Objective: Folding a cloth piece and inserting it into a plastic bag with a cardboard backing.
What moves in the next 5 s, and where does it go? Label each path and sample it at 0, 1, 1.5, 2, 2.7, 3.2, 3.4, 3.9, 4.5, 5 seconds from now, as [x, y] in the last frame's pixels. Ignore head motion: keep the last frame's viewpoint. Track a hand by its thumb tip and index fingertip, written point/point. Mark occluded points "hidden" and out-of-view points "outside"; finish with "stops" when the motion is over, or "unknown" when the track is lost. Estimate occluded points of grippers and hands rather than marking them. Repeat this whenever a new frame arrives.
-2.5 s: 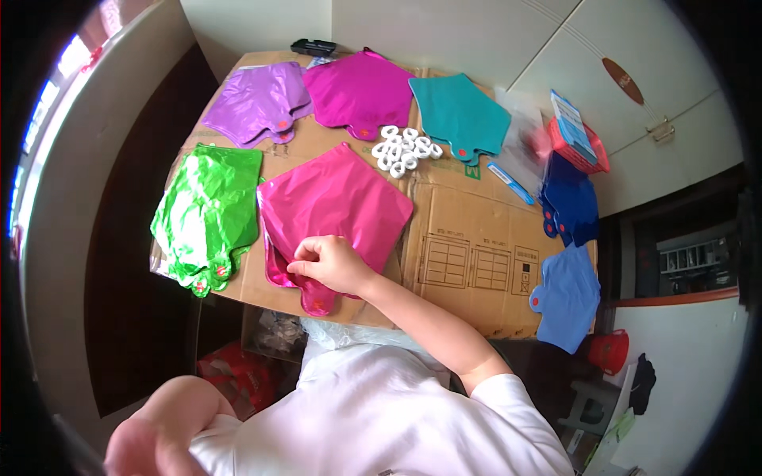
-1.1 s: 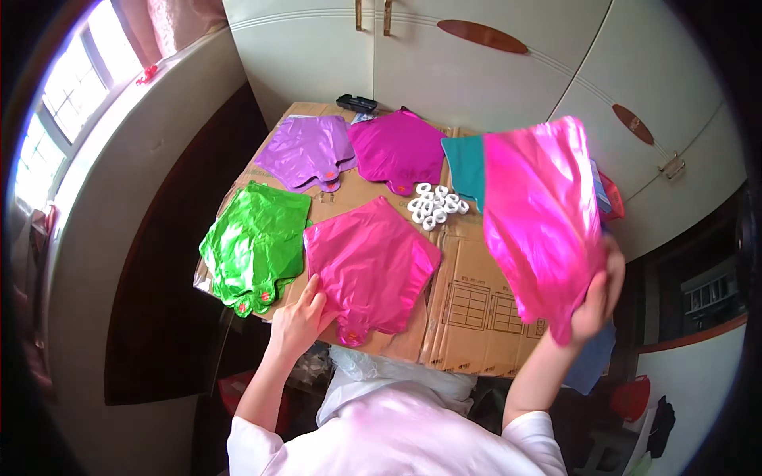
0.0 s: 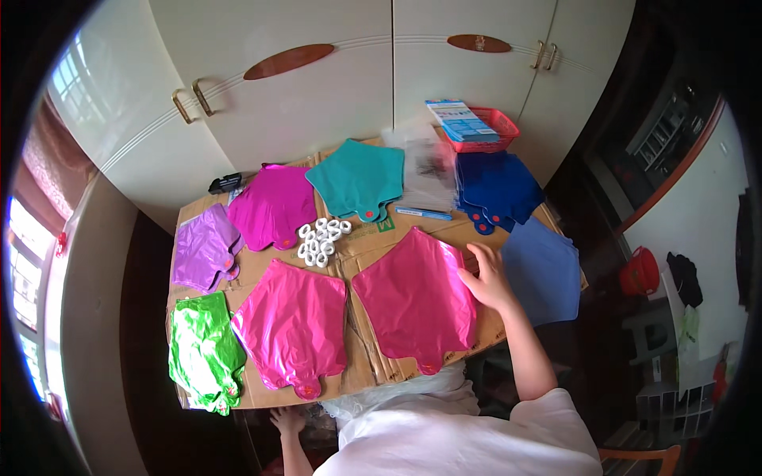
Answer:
light blue foil star balloon: [542, 271] [548, 269] [551, 269] [547, 267] [611, 196] [508, 177] [506, 178] [506, 177] [509, 176] [576, 166]
dark blue foil star balloon: [498, 188] [498, 188] [498, 188] [498, 188] [498, 188] [498, 188] [498, 188] [498, 188] [479, 197] [581, 159]
left hand: [299, 408]/[284, 401] [409, 328]/[412, 289] [459, 308]/[464, 277] [484, 283]/[500, 270] [487, 283]/[502, 265] [425, 229]/[430, 215] [429, 222]/[433, 211] [456, 215]/[454, 204] [469, 219]/[466, 203] [478, 225]/[466, 207]
right hand: [462, 270]/[470, 245] [496, 281]/[511, 271] [502, 267]/[506, 275] [527, 269]/[528, 272] [559, 198]/[559, 193] [482, 203]/[479, 200] [479, 198]/[477, 194] [472, 204]/[474, 204] [480, 189]/[481, 188] [601, 149]/[602, 148]

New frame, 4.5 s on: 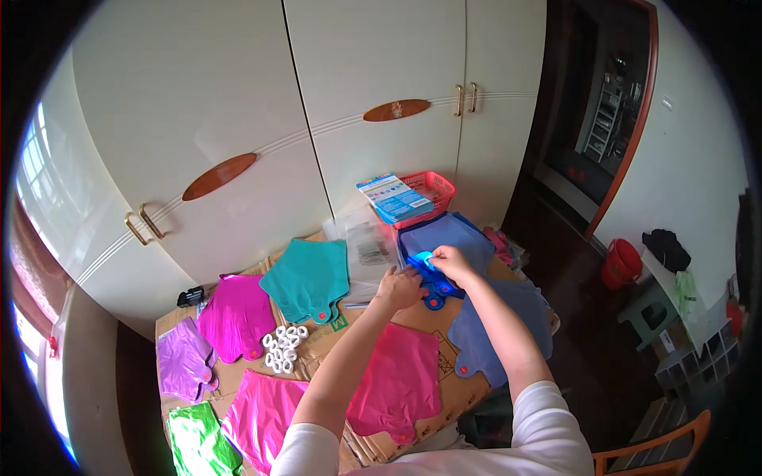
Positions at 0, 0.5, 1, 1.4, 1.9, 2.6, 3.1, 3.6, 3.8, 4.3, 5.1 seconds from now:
light blue foil star balloon: [450, 244] [518, 210] [341, 223] [315, 272] [315, 271] [358, 226] [226, 263] [254, 307] [253, 307] [254, 303] [239, 264]
dark blue foil star balloon: [429, 269] [522, 200] [289, 229] [265, 283] [264, 281] [223, 278] [189, 275] [205, 328] [204, 330] [204, 327] [180, 355]
teal foil star balloon: [307, 278] [307, 278] [307, 278] [308, 292] [309, 306] [332, 202] hidden hidden hidden hidden [177, 193]
magenta foil star balloon: [237, 317] [237, 317] [237, 317] [237, 317] [237, 317] [237, 317] [237, 317] [237, 317] [237, 317] [241, 345] [197, 225]
left hand: [424, 293]/[419, 276] [434, 295]/[420, 279] [301, 290]/[294, 287] [262, 319]/[255, 310] [296, 316]/[289, 302] [306, 310]/[300, 305] [235, 332]/[230, 330] [225, 359]/[222, 357] [233, 357]/[229, 347] [236, 353]/[232, 342] [247, 356]/[242, 344]
right hand: [429, 259]/[430, 257] [541, 181]/[542, 179] [308, 255]/[308, 254] [302, 316]/[304, 309] [299, 304]/[307, 298] [341, 170]/[344, 166] [222, 301]/[223, 302] [240, 344]/[243, 340] [240, 342]/[243, 334] [241, 338]/[248, 329] [204, 223]/[207, 217]

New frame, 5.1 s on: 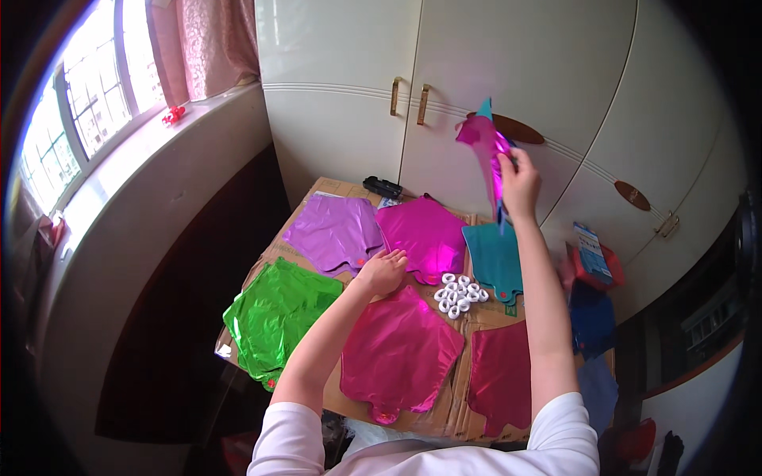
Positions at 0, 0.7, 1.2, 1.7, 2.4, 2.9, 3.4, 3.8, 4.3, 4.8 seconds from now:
light blue foil star balloon: [500, 208] [352, 224] [354, 222] [356, 222] [329, 266] [309, 302] [291, 304] [291, 302] [292, 301] [361, 330]
dark blue foil star balloon: [349, 223] [306, 225] [307, 216] [312, 213] [280, 251] [256, 281] [237, 304] [241, 295] [242, 293] hidden
magenta foil star balloon: [486, 149] [293, 230] [296, 226] [301, 226] [396, 138] [237, 298] [219, 328] [225, 307] [226, 306] [335, 142]
lilac foil star balloon: [333, 231] [333, 231] [332, 256] [335, 252] [388, 159] hidden hidden hidden hidden [321, 148]
green foil star balloon: [276, 317] [276, 317] [276, 317] [276, 317] [276, 317] [276, 317] [276, 317] [276, 317] [270, 359] [339, 231]
left hand: [404, 272]/[404, 259] [307, 274]/[302, 265] [319, 261]/[321, 254] [327, 260]/[322, 255] [329, 262]/[319, 245] [242, 297]/[239, 291] [230, 344]/[225, 339] [255, 353]/[254, 346] [267, 353]/[260, 348] [278, 351]/[263, 327]
right hand: [500, 154]/[503, 152] [334, 266]/[336, 262] [338, 251]/[337, 248] [335, 249]/[340, 245] [391, 152]/[394, 151] [276, 350]/[281, 350] [274, 352]/[274, 351] [270, 348]/[272, 339] [271, 345]/[275, 338] [387, 198]/[388, 207]

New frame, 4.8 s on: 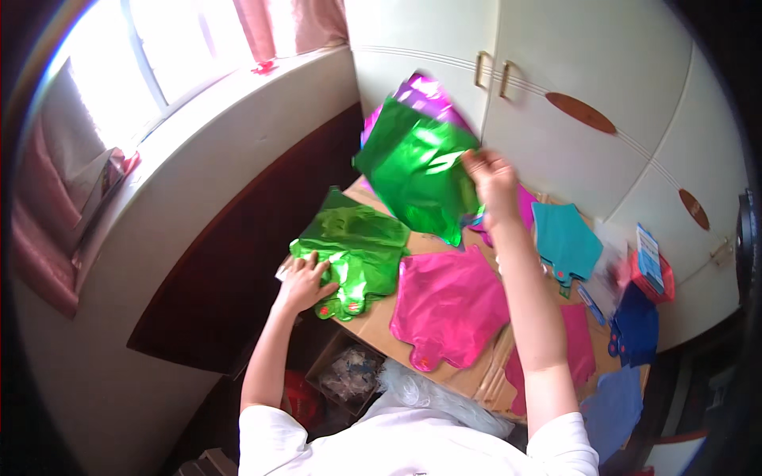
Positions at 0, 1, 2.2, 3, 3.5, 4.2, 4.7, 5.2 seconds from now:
light blue foil star balloon: [421, 276] [551, 351] [540, 354] [520, 377] [521, 373] [528, 382] [523, 377] [524, 376]
magenta foil star balloon: [424, 90] [507, 318] hidden hidden hidden hidden hidden hidden
left hand: [336, 285]/[326, 262] [510, 351]/[514, 330] [489, 375]/[498, 348] [499, 437]/[499, 447] [502, 423]/[503, 434] [493, 425]/[494, 435] [500, 409]/[503, 428] [499, 399]/[507, 426]
right hand: [465, 149]/[465, 157] [494, 412]/[499, 395] [566, 360]/[586, 344] [547, 357]/[571, 342] [550, 357]/[570, 344] [578, 321]/[568, 319] [561, 313]/[562, 325] [557, 315]/[561, 326]

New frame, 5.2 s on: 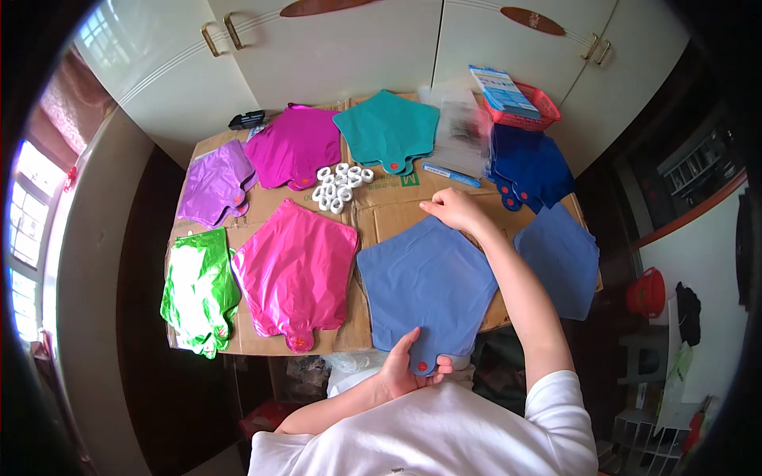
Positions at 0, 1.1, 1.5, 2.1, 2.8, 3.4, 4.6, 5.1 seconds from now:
light blue foil star balloon: [426, 289] [426, 286] [437, 286] [431, 274] [428, 245] [429, 249] [446, 254] [429, 254]
left hand: [415, 327]/[444, 346] [434, 342]/[440, 353] [437, 345]/[443, 356] [434, 324]/[444, 335] [432, 301]/[442, 312] [396, 283]/[381, 258] [413, 281]/[406, 278] [385, 250]/[369, 240]
right hand: [423, 207]/[438, 215] [430, 203]/[437, 207] [426, 197]/[433, 211] [431, 196]/[440, 198] [417, 248]/[418, 231] [417, 248]/[417, 231] [415, 256]/[414, 229] [409, 255]/[406, 223]

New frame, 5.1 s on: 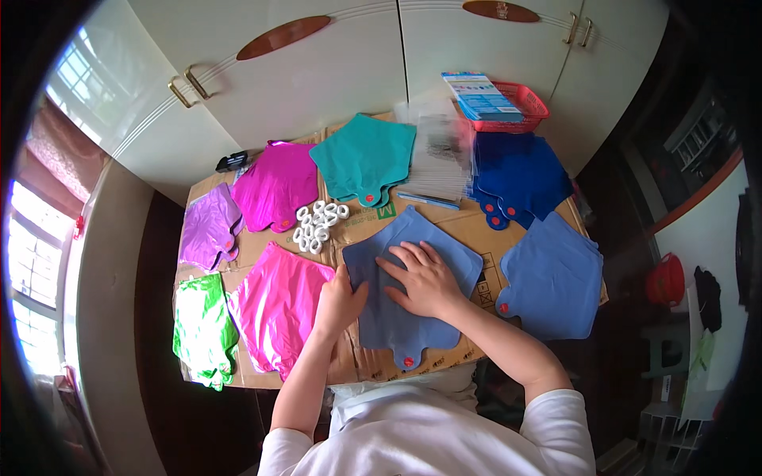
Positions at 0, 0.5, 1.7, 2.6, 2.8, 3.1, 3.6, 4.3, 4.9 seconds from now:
pink foil star balloon: [389, 265] [387, 261] [397, 289] [403, 281] [403, 285] [401, 286] [397, 295] [402, 298] [401, 304]
light blue foil star balloon: [412, 286] [427, 283] [431, 285] [438, 278] [439, 279] [439, 278] [433, 284] [437, 290] [438, 291]
left hand: [366, 285]/[351, 276] [388, 299]/[379, 296] [392, 318]/[398, 265] [394, 323]/[398, 261] [394, 311]/[397, 256] [393, 262]/[394, 227] [395, 335]/[396, 270] [403, 353]/[406, 280] [404, 353]/[407, 280]
right hand: [390, 289]/[384, 257] [396, 288]/[392, 257] [410, 260]/[415, 260] [399, 320]/[405, 292] [399, 330]/[406, 291] [399, 333]/[406, 292] [406, 343]/[405, 300] [414, 250]/[423, 225] [443, 266]/[449, 255]

